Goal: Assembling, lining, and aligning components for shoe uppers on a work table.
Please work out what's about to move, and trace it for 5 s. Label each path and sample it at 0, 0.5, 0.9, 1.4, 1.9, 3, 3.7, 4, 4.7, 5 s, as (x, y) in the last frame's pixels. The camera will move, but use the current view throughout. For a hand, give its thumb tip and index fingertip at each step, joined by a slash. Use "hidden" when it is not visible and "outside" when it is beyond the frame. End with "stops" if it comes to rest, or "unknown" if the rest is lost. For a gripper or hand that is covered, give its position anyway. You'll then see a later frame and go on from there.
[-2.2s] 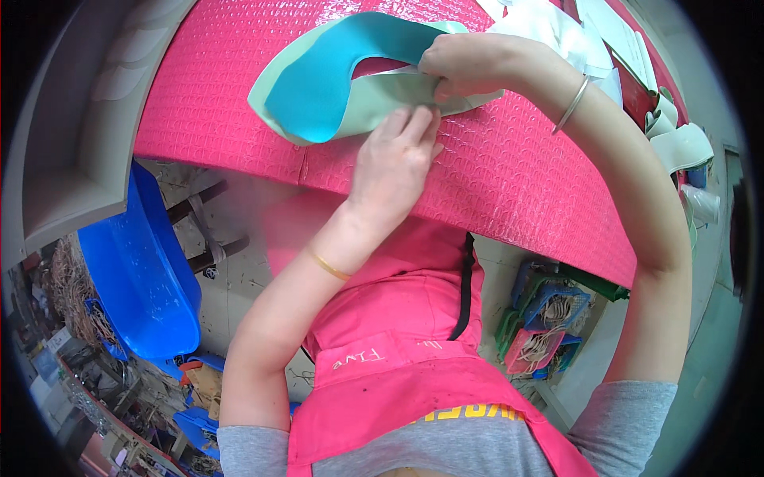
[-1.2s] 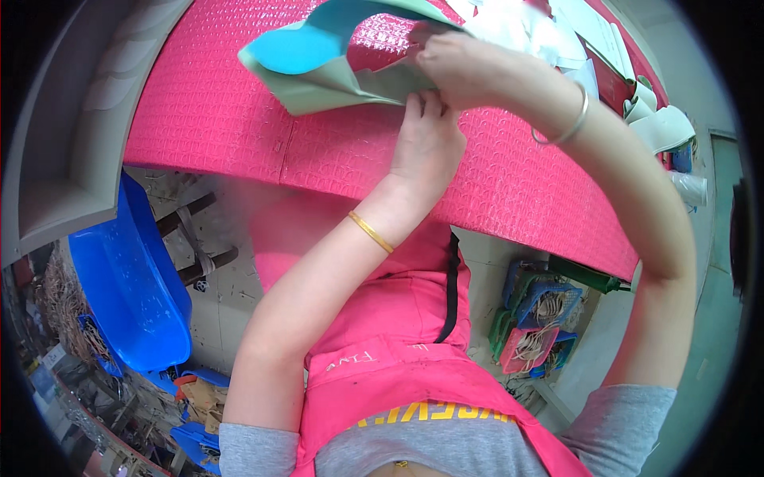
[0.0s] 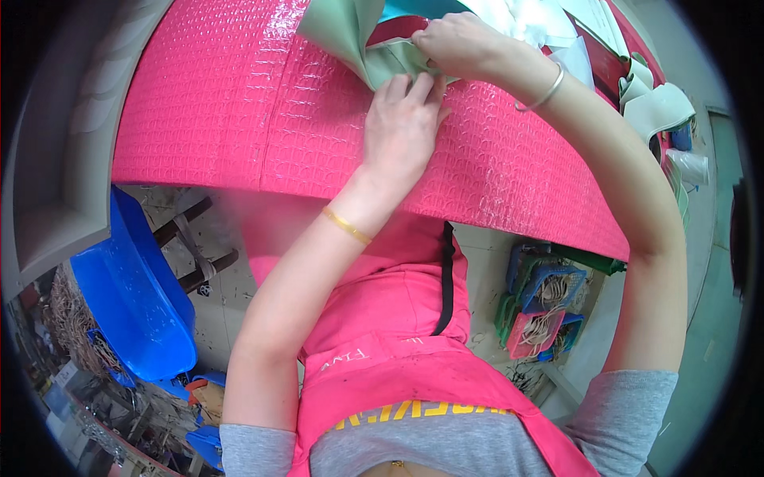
mint green shoe upper with teal lining: (372, 45) (451, 8) outside (342, 55) (346, 116) (404, 43) (389, 36) (392, 34) (434, 47) (417, 50)
left hand: (441, 112)/(436, 86) (428, 105)/(423, 102) (319, 137)/(348, 108) (275, 93)/(282, 67) (275, 171)/(283, 131) (370, 143)/(377, 112) (397, 139)/(403, 108) (407, 139)/(411, 106) (412, 147)/(418, 115) (418, 146)/(423, 107)
right hand: (440, 58)/(440, 50) (492, 59)/(472, 40) (386, 70)/(382, 62) outside (372, 99)/(360, 118) (409, 97)/(408, 79) (420, 98)/(417, 81) (427, 103)/(428, 90) (461, 94)/(435, 68) (451, 85)/(430, 66)

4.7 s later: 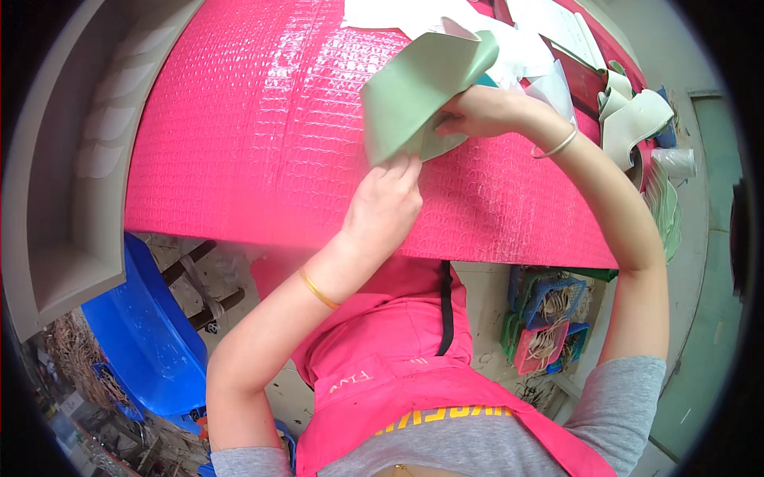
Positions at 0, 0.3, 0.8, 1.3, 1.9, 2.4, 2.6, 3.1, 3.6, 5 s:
mint green shoe upper with teal lining: (420, 93) (405, 98) (422, 89) (432, 88) (454, 94) (433, 76) (441, 94) (471, 113) (518, 121) (414, 98)
left hand: (407, 191)/(410, 161) (412, 191)/(414, 154) (437, 185)/(441, 149) (464, 175)/(455, 140) (486, 174)/(472, 131) (349, 169)/(355, 140) (396, 211)/(404, 188) (374, 73)/(403, 36) outside (429, 208)/(429, 186)
right hand: (449, 136)/(423, 112) (438, 129)/(418, 111) (444, 125)/(443, 114) (452, 119)/(441, 109) (473, 129)/(454, 116) (374, 169)/(367, 123) (449, 196)/(443, 186) (489, 220)/(486, 215) (535, 248)/(519, 224) (472, 203)/(453, 168)

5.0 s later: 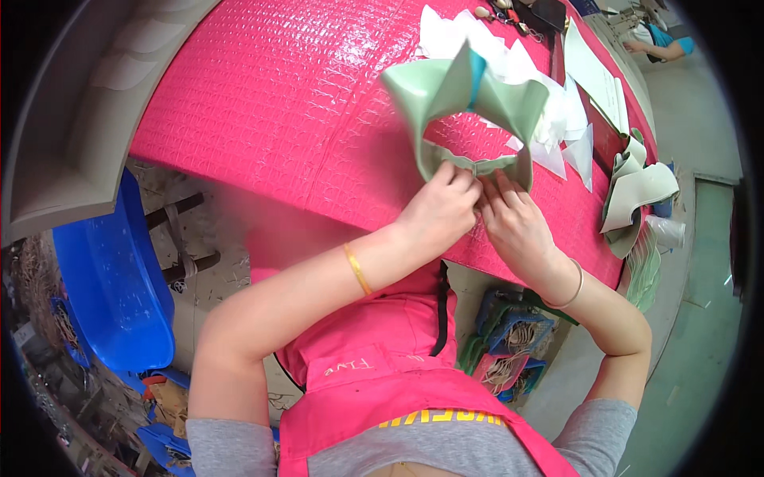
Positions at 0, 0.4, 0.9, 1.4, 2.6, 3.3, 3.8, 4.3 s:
mint green shoe upper with teal lining: (468, 110) (485, 128) (400, 112) (388, 142) (415, 196) (426, 202) (434, 196) (430, 206)
left hand: (454, 213)/(458, 193) (433, 221)/(427, 204) (374, 147)/(382, 128) (285, 184)/(271, 141) (365, 218)/(378, 208) (394, 252)/(377, 273) (400, 251)/(400, 212) (402, 219)/(402, 180)
right hand: (494, 218)/(485, 182) (487, 216)/(483, 178) (438, 116)/(421, 129) (425, 168)/(431, 146) (462, 196)/(456, 177) (456, 129)/(452, 132) (388, 164)/(386, 150) (394, 157)/(388, 143)

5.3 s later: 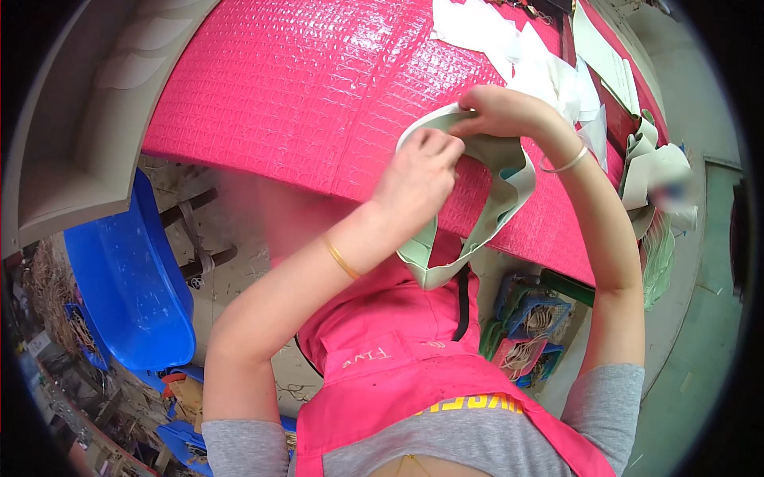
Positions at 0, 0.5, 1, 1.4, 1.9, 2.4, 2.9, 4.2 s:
mint green shoe upper with teal lining: (472, 185) (475, 178) (482, 197) (482, 194) (487, 187) (490, 181) (502, 176) (496, 170)
left hand: (444, 179)/(449, 153) (453, 241)/(444, 222) (449, 221)/(457, 183) (462, 197)/(474, 162) (474, 185)/(481, 157) (479, 180)/(487, 154) (489, 174)/(492, 156) (476, 186)/(494, 155)
right hand: (459, 130)/(468, 120) (487, 156)/(482, 136) (473, 150)/(478, 129) (461, 140)/(466, 121) (477, 140)/(488, 121) (500, 140)/(508, 132) (517, 162)/(535, 155) (514, 153)/(520, 149)

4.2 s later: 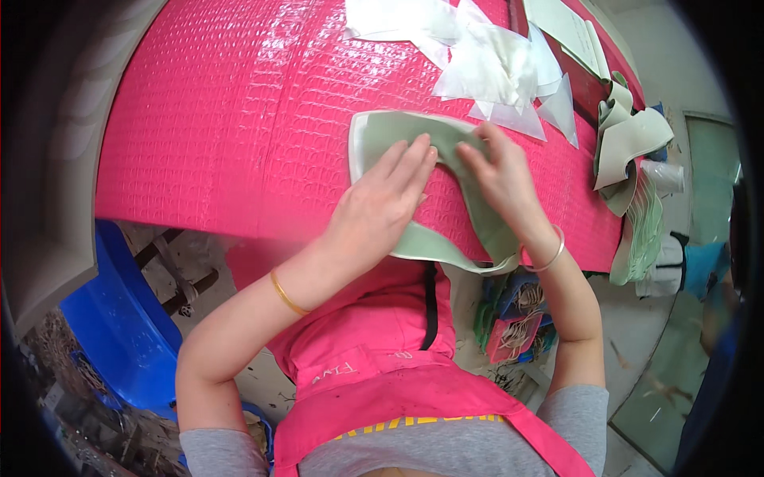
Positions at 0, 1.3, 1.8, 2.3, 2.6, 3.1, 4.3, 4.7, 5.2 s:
mint green shoe upper with teal lining: (439, 173) (442, 174) (454, 190) (448, 187) (441, 181) (428, 185) (391, 161) stops
left hand: (416, 196)/(431, 159) (444, 196)/(463, 162) (445, 196)/(468, 168) (442, 193)/(465, 162) (434, 199)/(459, 160) (390, 93)/(395, 62) (362, 217)/(364, 199) (371, 210)/(367, 151) (364, 212)/(378, 165)
right hand: (461, 149)/(469, 142) (475, 168)/(481, 136) (495, 225)/(507, 172) (488, 248)/(460, 212) (487, 223)/(481, 180) (441, 152)/(433, 118) (402, 223)/(393, 203) (409, 161)/(399, 149) (423, 193)/(398, 179)

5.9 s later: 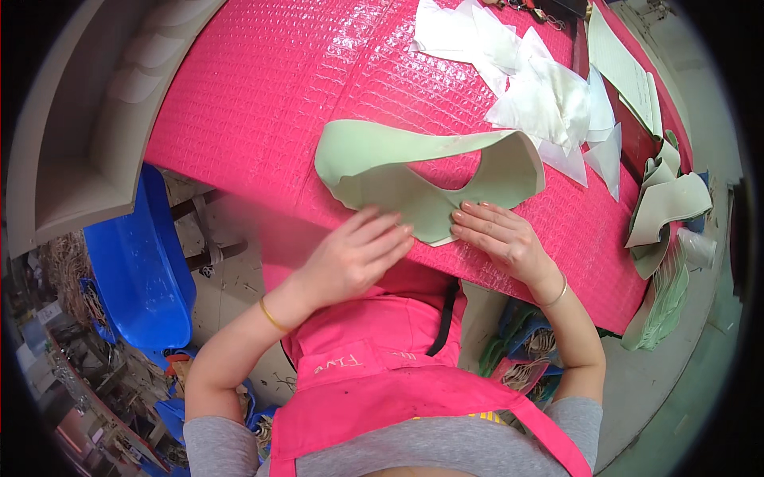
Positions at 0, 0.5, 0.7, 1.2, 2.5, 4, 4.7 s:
mint green shoe upper with teal lining: (427, 181) (415, 191) (418, 191) (429, 182) (425, 171) (430, 179) (436, 184)
left hand: (386, 258)/(407, 241) (311, 215)/(327, 190) (315, 215)/(320, 198) (369, 216)/(388, 197) (455, 252)/(471, 221) (398, 224)/(416, 192) (408, 232)/(426, 197)
right hand: (479, 243)/(459, 226) (379, 239)/(369, 186) (386, 259)/(370, 215) (469, 239)/(457, 210) (506, 152)/(494, 142) (499, 225)/(469, 215) (468, 214)/(466, 228)

